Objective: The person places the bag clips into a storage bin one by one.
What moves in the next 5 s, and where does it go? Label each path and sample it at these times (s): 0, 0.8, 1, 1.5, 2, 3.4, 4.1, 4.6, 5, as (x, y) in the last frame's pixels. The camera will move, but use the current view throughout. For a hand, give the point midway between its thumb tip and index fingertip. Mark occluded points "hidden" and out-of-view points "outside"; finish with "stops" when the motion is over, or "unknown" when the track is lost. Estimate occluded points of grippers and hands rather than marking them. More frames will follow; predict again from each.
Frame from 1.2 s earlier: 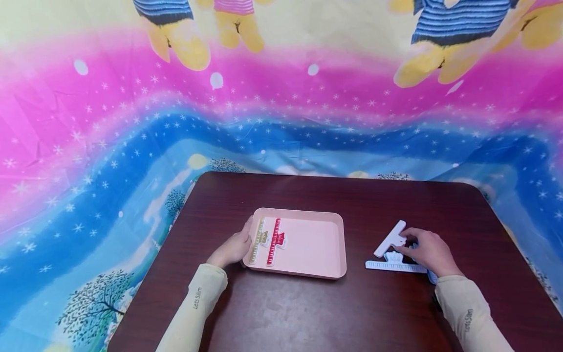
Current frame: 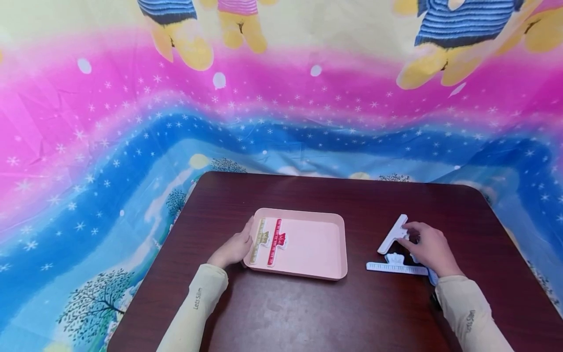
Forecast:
black and white bag clip: (394, 234) (396, 227) (397, 226) (400, 221) (397, 219) (396, 222) (385, 228) (371, 230) (355, 229)
right hand: (405, 236) (406, 223) (407, 221) (406, 224) (408, 224) (410, 219) (399, 224) (382, 226) (364, 226)

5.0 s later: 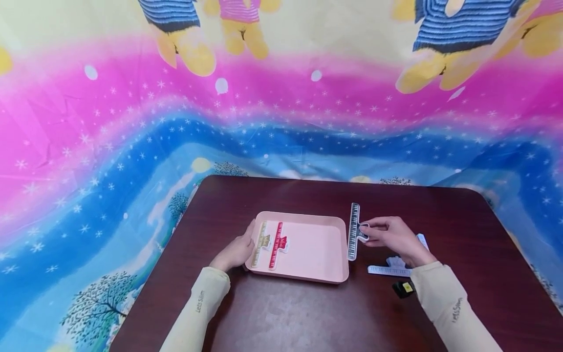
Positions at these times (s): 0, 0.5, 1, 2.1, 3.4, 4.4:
black and white bag clip: (355, 232) (337, 231) (324, 233) (306, 235) (296, 242) (295, 242)
right hand: (364, 229) (345, 227) (332, 230) (315, 231) (306, 238) (304, 241)

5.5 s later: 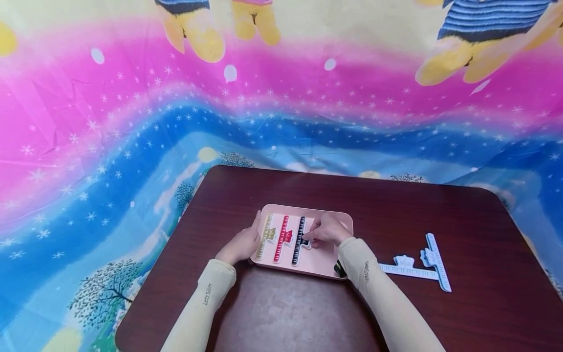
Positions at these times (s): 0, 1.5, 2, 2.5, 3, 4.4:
right hand: (310, 239) (310, 240) (316, 232) (348, 229) (385, 241) (404, 261)

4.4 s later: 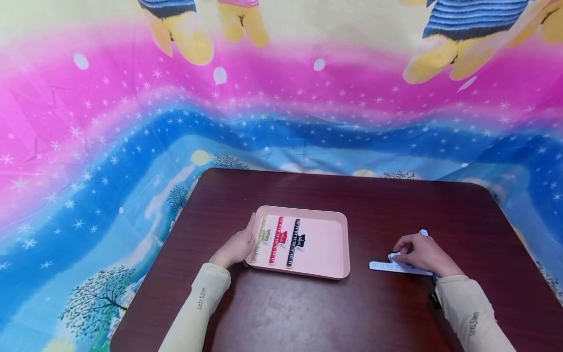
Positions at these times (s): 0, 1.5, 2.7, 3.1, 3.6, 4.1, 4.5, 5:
light blue bag clip: (398, 266) (397, 245) (385, 231) (381, 231) (378, 234) (370, 234) (360, 234) (346, 231)
right hand: (398, 258) (403, 238) (398, 226) (395, 227) (391, 229) (381, 228) (371, 227) (360, 226)

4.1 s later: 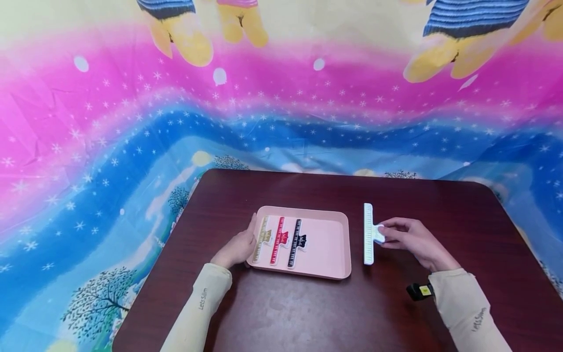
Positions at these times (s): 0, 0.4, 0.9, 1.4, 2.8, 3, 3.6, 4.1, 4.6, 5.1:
light blue bag clip: (370, 234) (361, 234) (350, 232) (338, 233) (323, 238) (323, 238) (319, 237) (317, 238) (316, 241) (317, 244)
right hand: (382, 228) (372, 227) (361, 227) (348, 228) (333, 234) (333, 234) (329, 233) (326, 235) (325, 238) (326, 240)

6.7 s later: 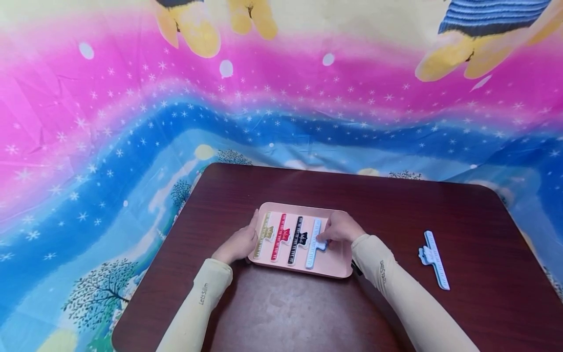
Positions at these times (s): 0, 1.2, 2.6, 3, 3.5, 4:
light blue bag clip: (435, 259) (435, 259) (435, 259) (435, 260) (424, 252) (416, 241)
right hand: (324, 241) (334, 228) (422, 260) (425, 259) (422, 241) (420, 233)

